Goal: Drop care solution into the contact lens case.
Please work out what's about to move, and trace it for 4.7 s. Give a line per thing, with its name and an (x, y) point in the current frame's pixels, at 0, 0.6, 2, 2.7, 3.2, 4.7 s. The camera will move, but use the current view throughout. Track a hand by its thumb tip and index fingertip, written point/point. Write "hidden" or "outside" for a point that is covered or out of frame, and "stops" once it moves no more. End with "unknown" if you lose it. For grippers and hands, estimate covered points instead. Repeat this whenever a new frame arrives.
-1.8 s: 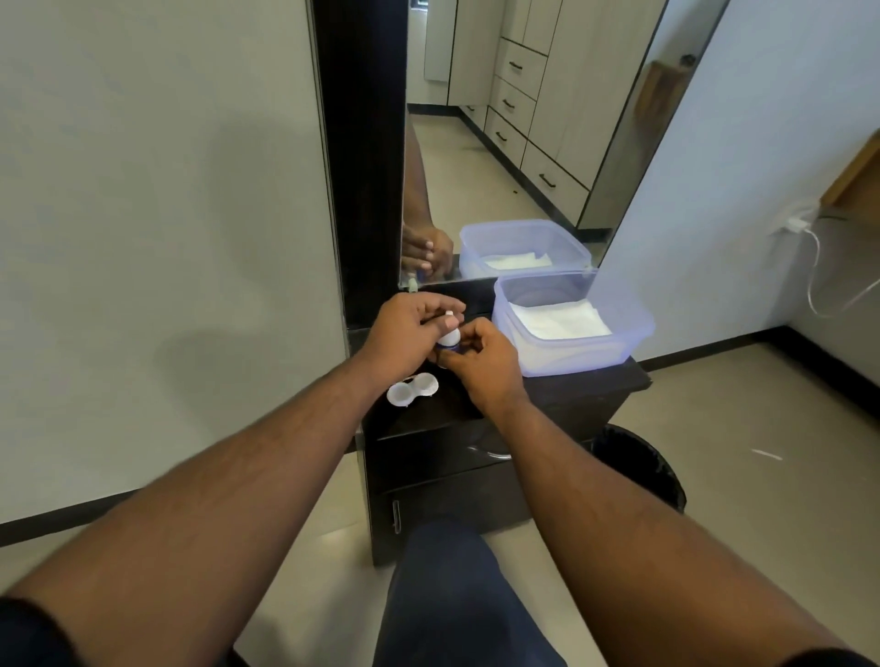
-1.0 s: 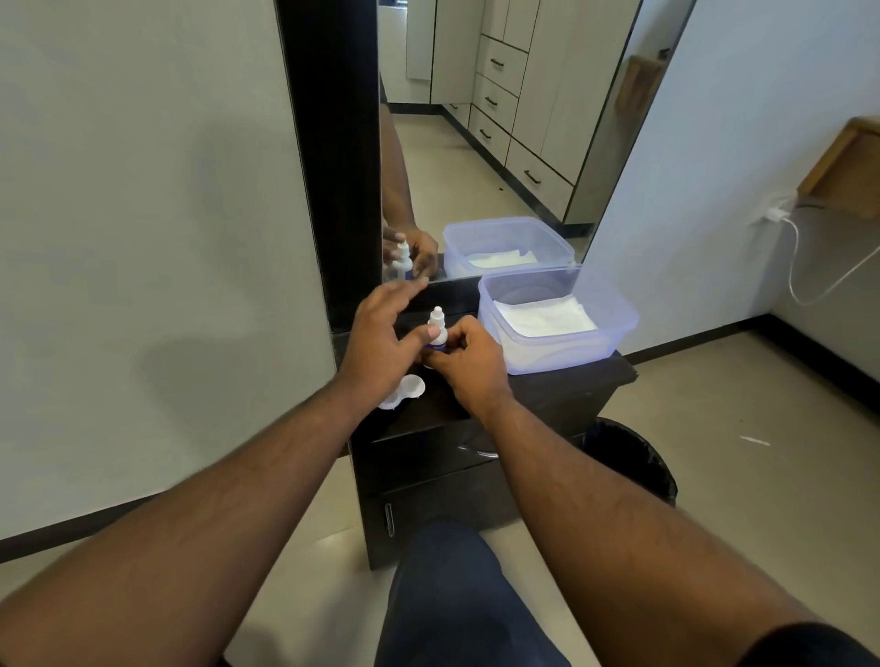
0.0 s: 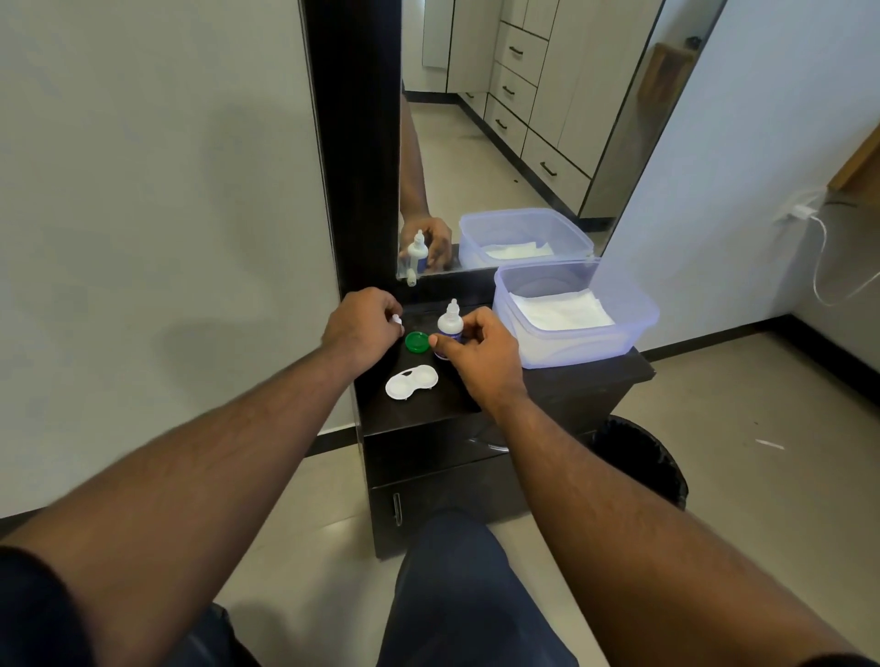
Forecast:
small white dropper bottle with blue label: (450, 331) (450, 324) (418, 335) (429, 328) (421, 334) (427, 327)
left hand: (401, 323)/(401, 310) (427, 401)/(395, 352) (408, 395)/(390, 367) stops
right hand: (432, 339)/(454, 332) (438, 327)/(442, 304) (399, 335)/(407, 342) (418, 319)/(421, 327) (404, 332)/(408, 334) (415, 321)/(420, 328)

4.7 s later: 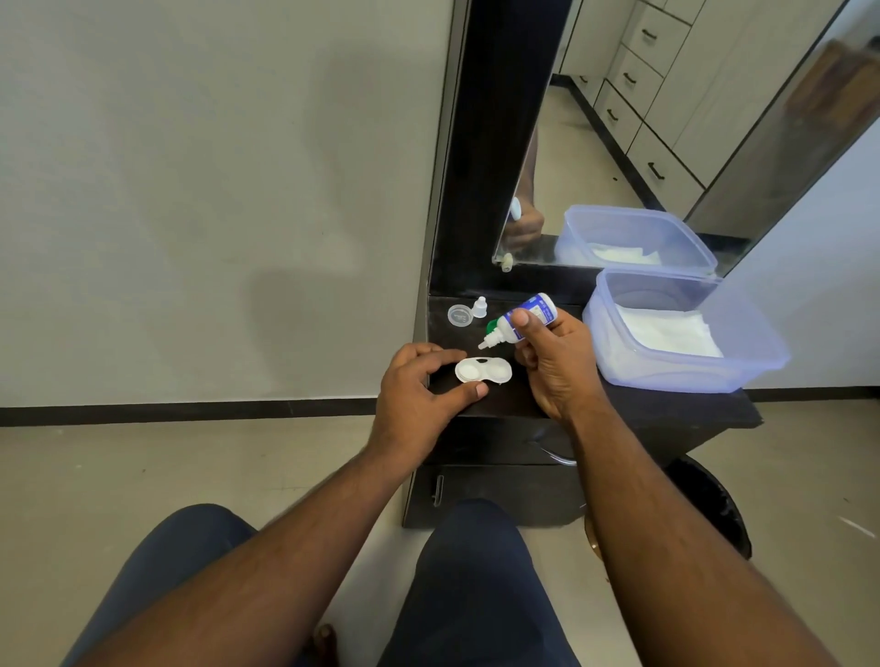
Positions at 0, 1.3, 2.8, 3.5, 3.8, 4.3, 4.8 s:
small white dropper bottle with blue label: (521, 319) (529, 313) (543, 321) stops
right hand: (511, 310)/(513, 318) (527, 300)/(519, 311) (530, 303)/(530, 309) (535, 304)/(536, 309) stops

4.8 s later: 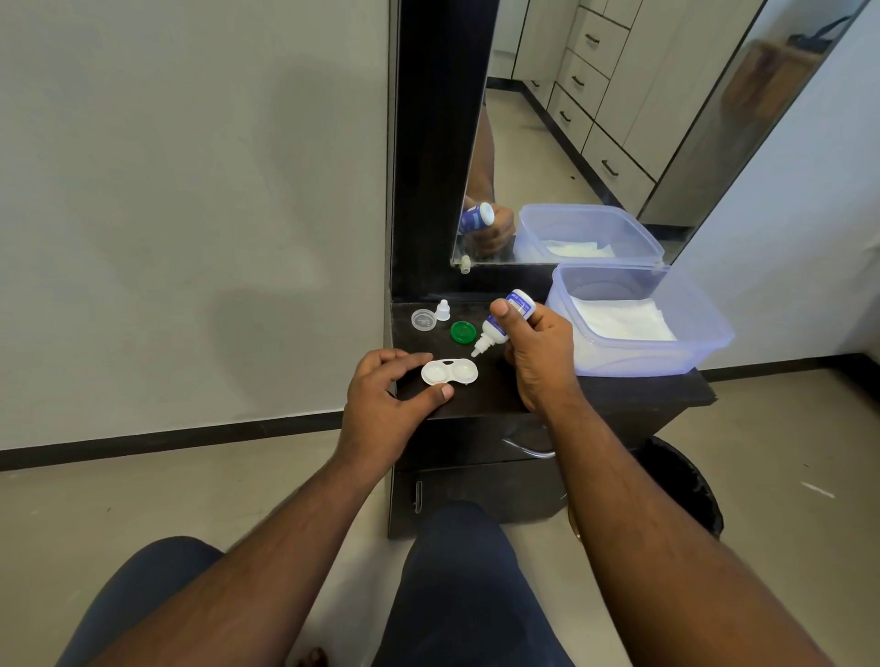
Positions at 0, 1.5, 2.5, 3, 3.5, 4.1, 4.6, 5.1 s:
small white dropper bottle with blue label: (506, 318) (500, 315) (494, 313) (494, 316) (503, 309) (498, 314) (508, 298) (515, 295)
small white bottle cap: (443, 311) (443, 311) (486, 271) (496, 280) (508, 277) (500, 276) (522, 261) (523, 263)
left hand: (447, 386)/(431, 351) (411, 320)/(407, 306) (483, 267)/(486, 256) (508, 277)/(498, 265) (496, 264)/(489, 232) (515, 274)/(504, 274) (528, 259)/(533, 259) (526, 259)/(531, 251)
right hand: (493, 301)/(496, 312) (483, 323)/(512, 308) (482, 322)/(499, 292) (482, 320)/(498, 293) (490, 316)/(507, 290) (489, 315)/(501, 294) (501, 302)/(508, 280) (497, 304)/(509, 279)

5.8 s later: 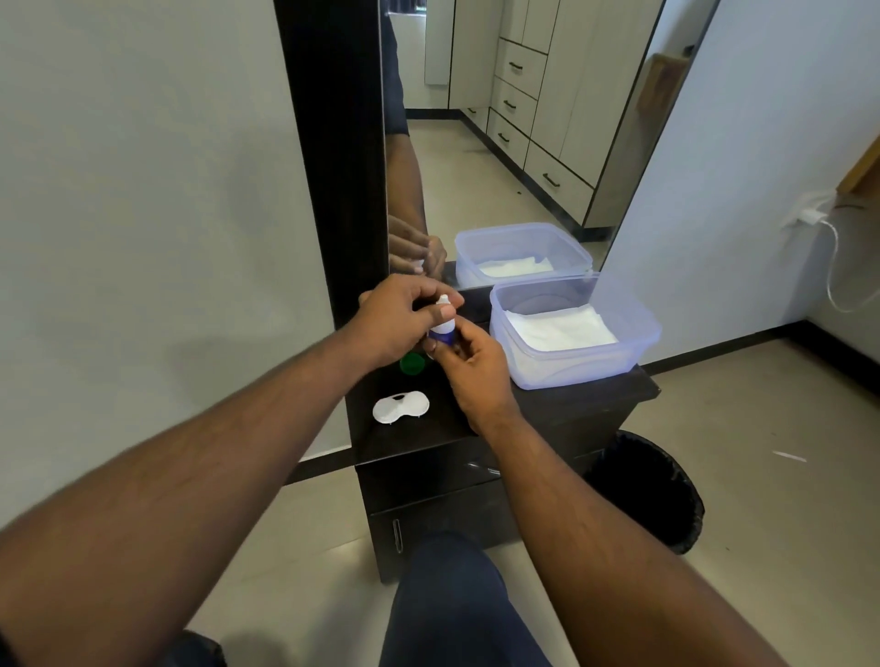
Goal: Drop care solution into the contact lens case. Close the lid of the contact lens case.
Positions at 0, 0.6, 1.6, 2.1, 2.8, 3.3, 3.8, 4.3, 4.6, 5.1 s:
clear round lens case lid: hidden (375, 357) (382, 398) stops
left hand: (456, 308)/(465, 296) (388, 375)/(392, 329) (394, 409)/(380, 408) (398, 418)/(386, 401) (399, 412)/(384, 384) (391, 411)/(386, 382) (393, 412)/(385, 388) (397, 408)/(385, 386) (395, 409)/(393, 394) (397, 411)/(389, 391)
right hand: (429, 341)/(433, 313) (433, 353)/(460, 309) (414, 412)/(414, 376) (414, 414)/(412, 386) (411, 412)/(412, 390) (410, 412)/(412, 389) (410, 413)/(412, 392) (409, 412)/(411, 391) (412, 411)/(411, 388) (429, 379)/(411, 353)

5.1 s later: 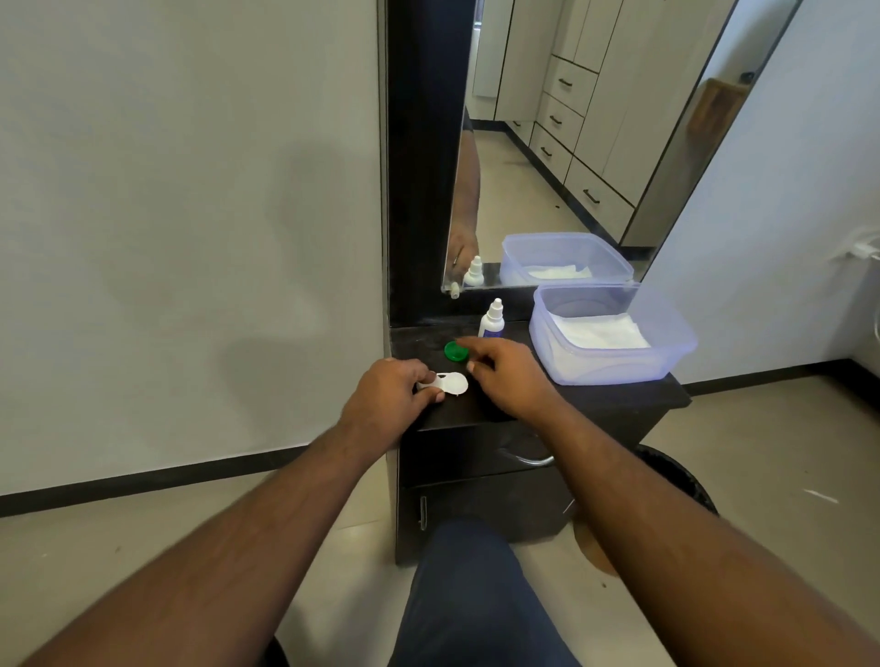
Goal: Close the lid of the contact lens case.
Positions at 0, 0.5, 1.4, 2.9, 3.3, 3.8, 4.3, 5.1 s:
green round lens case lid: (457, 351) (487, 384) (456, 375) stops
right hand: (473, 364)/(458, 340) (486, 393)/(494, 388) (463, 390)/(463, 373) (455, 399)/(443, 358) (457, 398)/(445, 363) (454, 397)/(446, 366) (452, 399)/(449, 373) (450, 404)/(450, 365)

